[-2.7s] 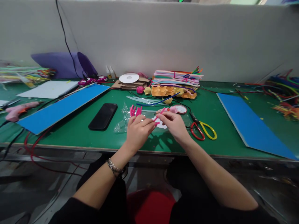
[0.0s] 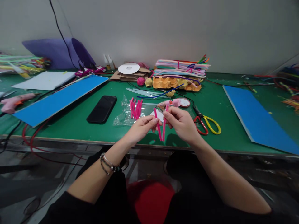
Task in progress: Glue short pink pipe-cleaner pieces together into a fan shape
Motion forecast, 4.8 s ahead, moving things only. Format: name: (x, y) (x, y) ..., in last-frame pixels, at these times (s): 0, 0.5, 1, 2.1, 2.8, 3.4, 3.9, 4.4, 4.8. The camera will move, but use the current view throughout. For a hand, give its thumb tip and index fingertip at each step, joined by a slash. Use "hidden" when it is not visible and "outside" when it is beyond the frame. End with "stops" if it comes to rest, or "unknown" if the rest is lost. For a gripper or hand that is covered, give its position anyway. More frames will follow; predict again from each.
short pink pipe-cleaner piece: (158, 125) (158, 125) (159, 125) (159, 124) (146, 113) stops
short pink pipe-cleaner piece: (165, 123) (164, 124) (163, 124) (161, 124) (147, 111) stops
left hand: (161, 119)/(161, 126) (161, 121)/(161, 127) (162, 122)/(161, 128) (163, 123)/(159, 128) (146, 107)/(145, 111) (146, 107)/(146, 112) stops
right hand: (163, 112)/(170, 123) (163, 113)/(169, 123) (161, 114)/(167, 123) (159, 114)/(161, 120) (151, 127)/(157, 124) (155, 123)/(156, 121) (157, 121)/(156, 117) (158, 119)/(156, 116) (159, 120)/(157, 118)

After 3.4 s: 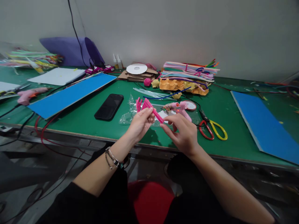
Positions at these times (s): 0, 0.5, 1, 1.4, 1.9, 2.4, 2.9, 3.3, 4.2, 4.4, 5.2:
right hand: (162, 124)/(162, 122) (164, 122)/(164, 118) (166, 120)/(164, 118) (166, 121)/(164, 119) (165, 121)/(164, 119) (166, 122)/(164, 122) (166, 122)/(163, 122) (166, 122)/(163, 122) (166, 122)/(165, 121) (167, 121)/(167, 119) (168, 120)/(167, 121)

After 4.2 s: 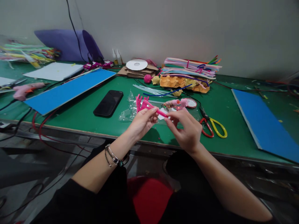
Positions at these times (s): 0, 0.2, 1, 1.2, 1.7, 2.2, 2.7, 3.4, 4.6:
right hand: (166, 119)/(165, 118) (167, 118)/(168, 116) (169, 117)/(168, 118) (169, 119)/(168, 119) (171, 119)/(168, 120) (170, 120)/(168, 121) (170, 119)/(169, 123) (170, 120)/(168, 123) (169, 117)/(168, 118)

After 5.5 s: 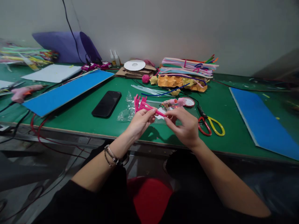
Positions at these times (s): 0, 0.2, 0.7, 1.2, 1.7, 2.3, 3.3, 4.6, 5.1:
short pink pipe-cleaner piece: (154, 111) (154, 111) (155, 111) (156, 112) (157, 112) (161, 108) (163, 104) (155, 111) (155, 111)
short pink pipe-cleaner piece: (155, 110) (155, 110) (156, 110) (157, 111) (158, 111) (162, 105) (166, 102) (156, 110) (156, 110)
left hand: (159, 109)/(156, 113) (159, 109)/(156, 113) (159, 108)/(156, 113) (160, 110)/(159, 112) (160, 110)/(159, 112) (131, 101)/(128, 97) (159, 109)/(165, 111) (157, 105)/(159, 109) (156, 105)/(159, 109)
right hand: (165, 117)/(165, 118) (166, 116)/(165, 119) (167, 116)/(165, 119) (169, 117)/(167, 121) (169, 117)/(169, 122) (175, 114)/(174, 119) (174, 116)/(174, 121) (168, 118)/(166, 120) (168, 117)/(167, 120)

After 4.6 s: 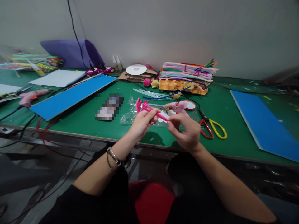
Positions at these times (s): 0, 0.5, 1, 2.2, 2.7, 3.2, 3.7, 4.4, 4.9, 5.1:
left hand: (159, 109)/(161, 113) (158, 109)/(161, 113) (157, 108)/(160, 112) (153, 103)/(157, 108) (151, 104)/(156, 109) (152, 105)/(156, 109) stops

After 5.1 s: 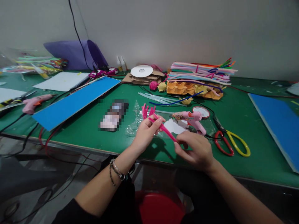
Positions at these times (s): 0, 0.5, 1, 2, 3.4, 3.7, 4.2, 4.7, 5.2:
short pink pipe-cleaner piece: (163, 128) (161, 127) (161, 125) (156, 120) (153, 127) (153, 128) (154, 130) (154, 129) (146, 121)
short pink pipe-cleaner piece: (164, 127) (162, 125) (163, 124) (157, 119) (153, 125) (153, 126) (154, 128) (154, 127) (146, 119)
pink hot glue gun: (192, 118) (192, 118) (192, 118) (192, 118) (215, 118) (212, 118) (208, 118) (208, 118) (193, 116)
left hand: (163, 118)/(164, 122) (160, 117)/(162, 120) (160, 117)/(161, 119) (157, 115)/(157, 115) (155, 124)/(154, 124) (156, 126)/(157, 127) (157, 128)/(159, 129) (157, 128)/(159, 130) (150, 120)/(147, 117)
right hand: (176, 140)/(176, 145) (174, 139)/(174, 143) (176, 137)/(175, 140) (199, 123)/(208, 129) (202, 127)/(215, 133) (203, 128)/(215, 133) (201, 129)/(211, 131) (202, 129)/(211, 131) (192, 123)/(193, 120)

